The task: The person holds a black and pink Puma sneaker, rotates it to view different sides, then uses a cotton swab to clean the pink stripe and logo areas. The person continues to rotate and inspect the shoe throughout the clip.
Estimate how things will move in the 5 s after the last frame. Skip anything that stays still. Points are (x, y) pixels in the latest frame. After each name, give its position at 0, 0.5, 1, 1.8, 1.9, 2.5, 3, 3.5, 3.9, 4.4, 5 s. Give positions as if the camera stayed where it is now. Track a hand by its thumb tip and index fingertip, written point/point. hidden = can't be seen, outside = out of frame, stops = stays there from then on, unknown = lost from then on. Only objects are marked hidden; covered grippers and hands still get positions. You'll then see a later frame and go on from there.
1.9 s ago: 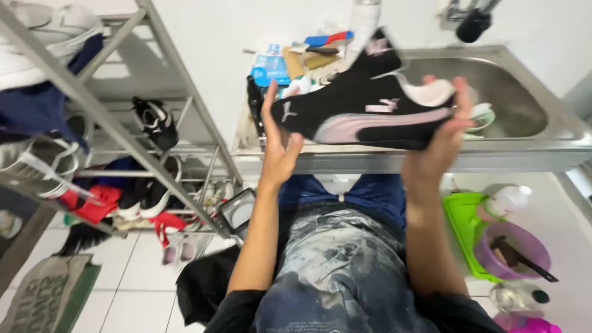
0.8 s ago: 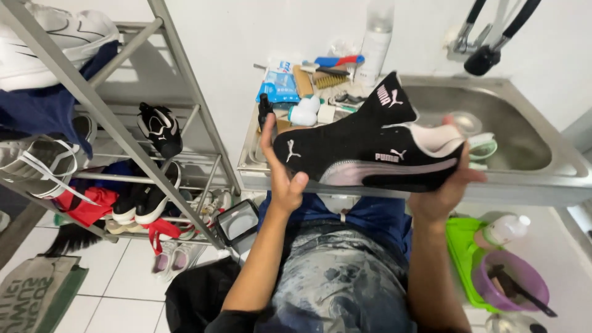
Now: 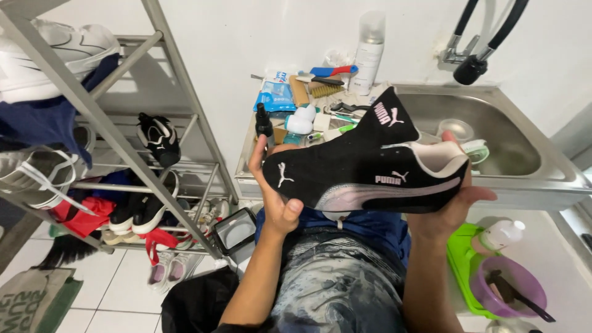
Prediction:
black and pink Puma sneaker: (365, 166) (360, 160) (366, 154) (364, 165) (366, 164) (362, 162) (358, 138) (362, 136) (372, 125) (372, 118) (368, 124)
left hand: (298, 199)/(262, 138) (284, 172)/(266, 133) (301, 170)/(274, 133) (329, 191)/(265, 135) (329, 196)/(266, 138) (318, 190)/(265, 139) (308, 152)/(294, 126) (314, 155)/(291, 121) (217, 202)/(223, 181) (252, 169)/(257, 147) (275, 165)/(271, 135)
right hand: (490, 191)/(448, 137) (482, 195)/(454, 142) (488, 190)/(442, 132) (482, 198)/(443, 141) (483, 198)/(443, 139) (474, 191)/(434, 143) (455, 143)/(416, 117) (451, 152)/(423, 115) (428, 158)/(427, 117) (433, 153)/(432, 115) (431, 154)/(436, 115)

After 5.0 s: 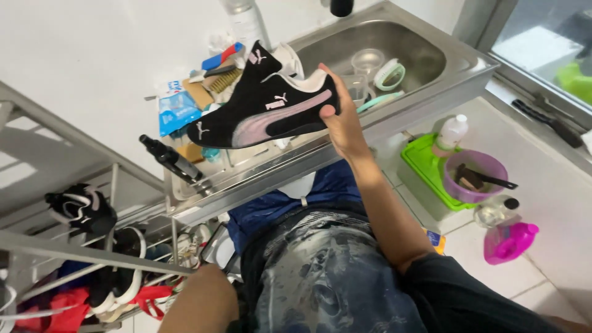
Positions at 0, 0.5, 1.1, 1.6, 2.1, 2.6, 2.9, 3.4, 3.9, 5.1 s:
black and pink Puma sneaker: (263, 106) (274, 122) (275, 115) (272, 118) (270, 118) (268, 125) stops
left hand: (188, 195)/(168, 167) (238, 190)/(178, 140) (261, 165)/(229, 125) (249, 158)/(238, 134) (245, 158)/(237, 132) (265, 168)/(232, 123) (267, 166)/(228, 122) (270, 172)/(228, 127) (268, 172)/(231, 133) (268, 170)/(231, 132)
right hand: (331, 110)/(326, 64) (341, 124)/(323, 77) (352, 90)/(319, 71) (344, 90)/(313, 76) (344, 94)/(314, 75) (347, 105)/(316, 81) (349, 108)/(314, 79) (353, 94)/(314, 79) (352, 94)/(312, 78) (346, 101)/(312, 81)

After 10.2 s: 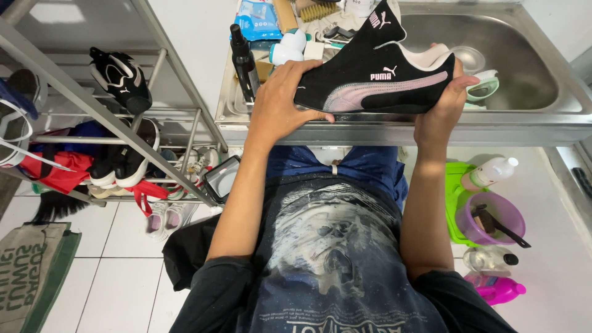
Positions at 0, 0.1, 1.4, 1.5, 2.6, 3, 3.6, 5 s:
right hand: (479, 78)/(434, 46) (478, 78)/(433, 46) (478, 77)/(431, 47) (477, 77)/(430, 48) (478, 78)/(431, 47) (478, 78)/(431, 48) (477, 78)/(431, 48) (484, 90)/(429, 54)

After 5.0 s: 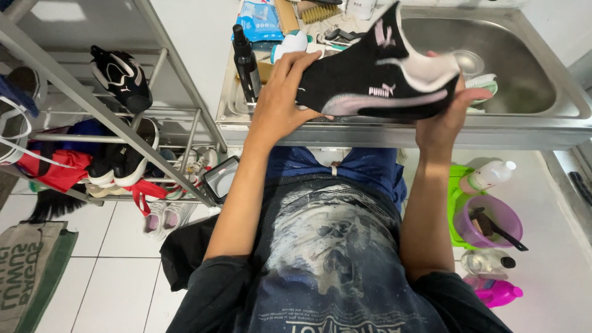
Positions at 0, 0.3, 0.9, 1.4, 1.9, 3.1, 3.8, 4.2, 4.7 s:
left hand: (336, 113)/(318, 53) (328, 101)/(320, 49) (314, 101)/(317, 46) (311, 100)/(314, 46) (313, 101)/(314, 46) (311, 102)/(314, 49) (331, 100)/(306, 62) (327, 98)/(309, 52) (337, 116)/(309, 59)
right hand: (485, 93)/(430, 57) (484, 99)/(430, 64) (483, 99)/(428, 66) (483, 102)/(428, 70) (482, 101)/(427, 71) (483, 97)/(427, 67) (483, 97)/(431, 72) (485, 101)/(431, 74) (485, 97)/(450, 55)

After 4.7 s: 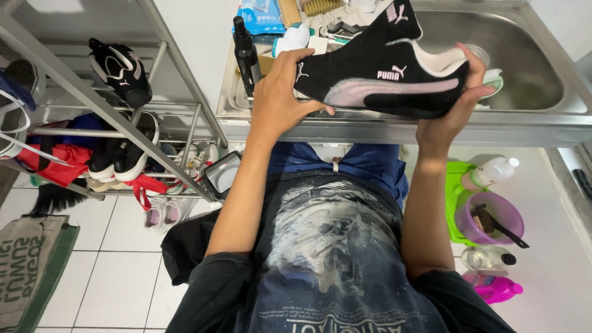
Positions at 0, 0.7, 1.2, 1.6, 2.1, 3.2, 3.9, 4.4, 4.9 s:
right hand: (492, 93)/(456, 49) (489, 88)/(444, 65) (488, 89)/(443, 66) (487, 88)/(441, 69) (487, 87)/(442, 69) (484, 84)/(442, 66) (479, 83)/(443, 62) (484, 82)/(439, 65) (482, 81)/(437, 64)

